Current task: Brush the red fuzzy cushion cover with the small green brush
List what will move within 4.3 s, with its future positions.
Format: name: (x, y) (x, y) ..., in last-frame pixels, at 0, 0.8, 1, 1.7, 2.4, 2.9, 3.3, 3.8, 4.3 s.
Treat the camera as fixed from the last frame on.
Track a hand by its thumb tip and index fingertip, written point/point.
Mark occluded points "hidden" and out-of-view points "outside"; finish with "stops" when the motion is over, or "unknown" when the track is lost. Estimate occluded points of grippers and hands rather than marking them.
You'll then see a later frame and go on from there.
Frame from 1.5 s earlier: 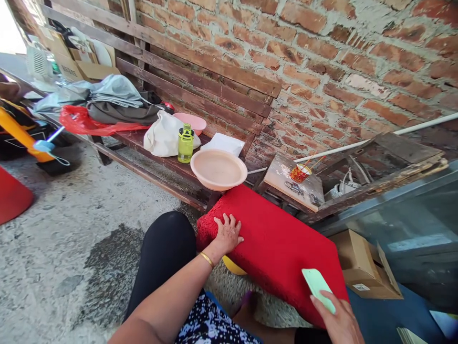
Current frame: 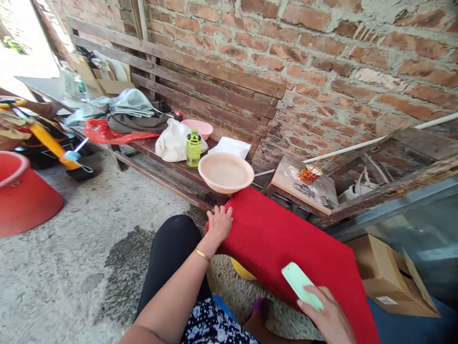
small green brush: (302, 287) (272, 256) (265, 248) (295, 263) (326, 278) (268, 252) (336, 300) (266, 258) outside
left hand: (231, 219)/(231, 210) (221, 218)/(222, 218) (225, 219)/(222, 217) stops

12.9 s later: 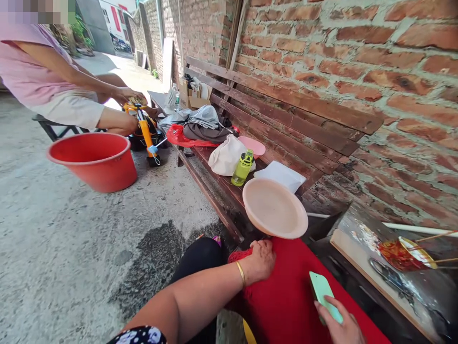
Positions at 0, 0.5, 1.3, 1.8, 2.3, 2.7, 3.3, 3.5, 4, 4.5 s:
small green brush: hidden (314, 282) (309, 252) (337, 284) (375, 321) (302, 250) outside outside (312, 277) outside
left hand: (270, 258)/(268, 256) (278, 274)/(273, 254) (275, 271)/(271, 254) (274, 275)/(272, 254) stops

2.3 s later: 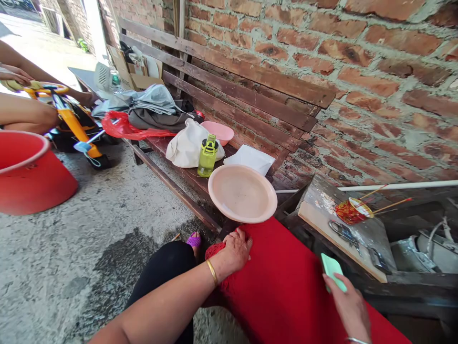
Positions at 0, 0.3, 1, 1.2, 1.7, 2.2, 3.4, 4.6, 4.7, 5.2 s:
small green brush: (333, 271) (274, 227) outside (346, 289) (285, 249) outside hidden hidden (314, 299) (313, 302)
right hand: (318, 264)/(321, 267) (272, 235)/(275, 230) (399, 343)/outside (345, 294)/(344, 294) (284, 261)/(285, 252) outside unknown

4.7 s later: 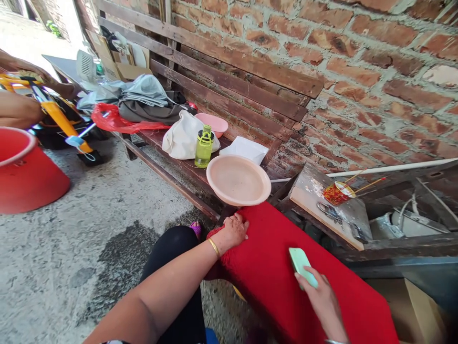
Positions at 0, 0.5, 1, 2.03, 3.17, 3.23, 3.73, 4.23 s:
small green brush: (303, 267) (303, 269) (326, 291) (344, 322) (326, 310) (300, 289) (298, 298) (317, 318)
left hand: (248, 238)/(246, 222) (247, 239)/(246, 222) (242, 236)/(242, 218) (238, 232)/(238, 220) (237, 229)/(238, 219) stops
right hand: (301, 273)/(304, 270) (300, 276)/(301, 270) (322, 296)/(325, 295) (327, 315)/(330, 312) (322, 317)/(326, 314) (296, 298)/(300, 292) (296, 312)/(297, 301) (315, 328)/(317, 321)

